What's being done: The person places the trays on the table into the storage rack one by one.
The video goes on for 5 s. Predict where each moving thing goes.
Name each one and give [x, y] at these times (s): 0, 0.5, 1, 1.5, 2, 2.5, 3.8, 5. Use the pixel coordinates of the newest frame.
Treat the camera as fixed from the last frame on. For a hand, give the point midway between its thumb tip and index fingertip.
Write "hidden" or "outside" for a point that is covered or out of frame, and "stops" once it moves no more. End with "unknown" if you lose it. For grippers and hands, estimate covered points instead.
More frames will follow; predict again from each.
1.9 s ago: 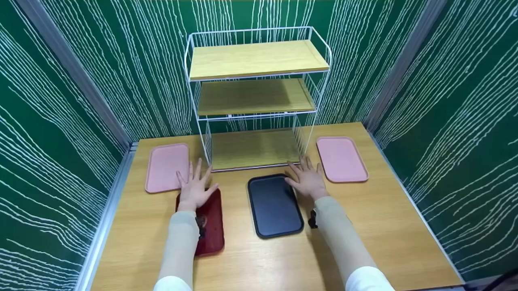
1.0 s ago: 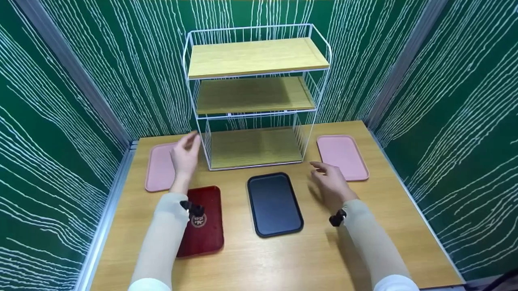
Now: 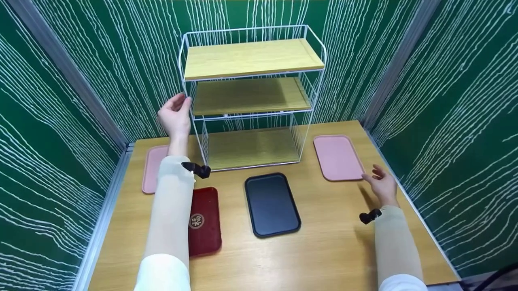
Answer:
pink tray: [339, 158] [339, 158] [339, 158] [339, 158] [339, 158] [339, 157] [338, 158] [345, 144]
right hand: [378, 168] [378, 171] [380, 172] [376, 172] [372, 173] [371, 173] [368, 173] [372, 162]

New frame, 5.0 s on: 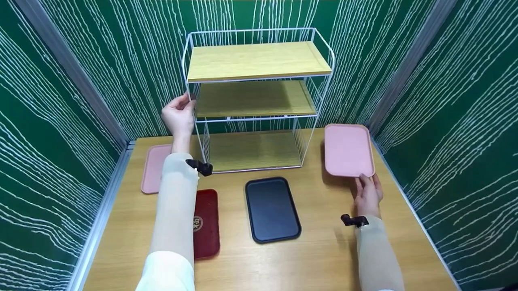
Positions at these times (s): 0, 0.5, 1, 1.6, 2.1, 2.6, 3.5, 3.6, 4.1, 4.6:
pink tray: [349, 150] [351, 134] [357, 119] [372, 98] [376, 80] [369, 62] [323, 56] [319, 56] [306, 57] [303, 58]
right hand: [376, 170] [381, 157] [387, 144] [402, 129] [406, 115] [399, 100] [359, 87] [356, 86] [344, 83] [341, 78]

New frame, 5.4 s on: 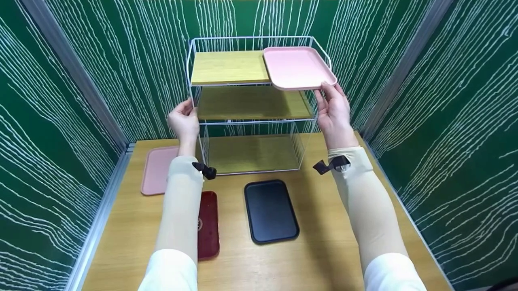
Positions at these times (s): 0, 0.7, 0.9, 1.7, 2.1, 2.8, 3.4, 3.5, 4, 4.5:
right hand: [336, 79] [334, 76] [334, 76] [333, 86] [328, 107] [319, 120] [306, 162] [305, 167] [300, 190] [301, 202]

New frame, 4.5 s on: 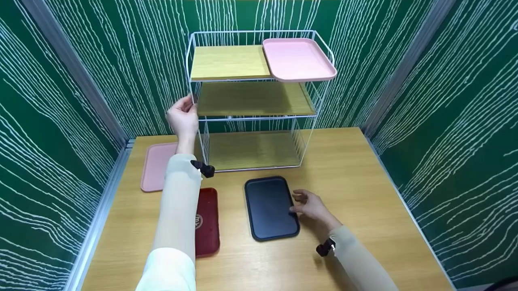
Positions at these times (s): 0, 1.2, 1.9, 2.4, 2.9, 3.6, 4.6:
black tray: [272, 209] [272, 209] [272, 208] [272, 206] [272, 197] [270, 179] [278, 159]
right hand: [302, 199] [303, 207] [304, 210] [305, 206] [305, 196] [304, 181] [317, 161]

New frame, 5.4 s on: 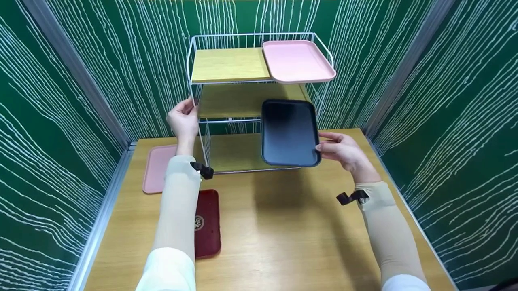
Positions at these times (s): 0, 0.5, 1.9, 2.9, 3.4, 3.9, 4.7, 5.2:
black tray: [291, 133] [291, 121] [288, 113] [289, 112] [288, 111] [288, 108] [288, 102] [287, 99]
right hand: [328, 139] [327, 129] [330, 121] [319, 133] [318, 130] [320, 125] [319, 117] [320, 115]

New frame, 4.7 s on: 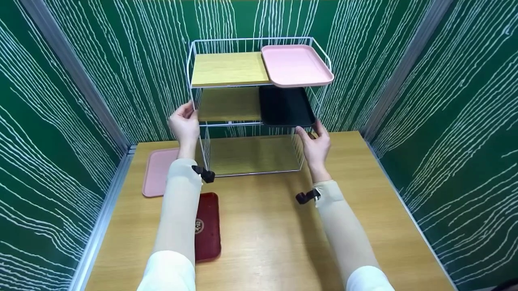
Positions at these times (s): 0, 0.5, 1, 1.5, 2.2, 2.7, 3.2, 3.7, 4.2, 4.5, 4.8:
left hand: [206, 104] [206, 104] [206, 104] [206, 104] [206, 105] [206, 104] [206, 105] [205, 104] [207, 157] [194, 187] [183, 205]

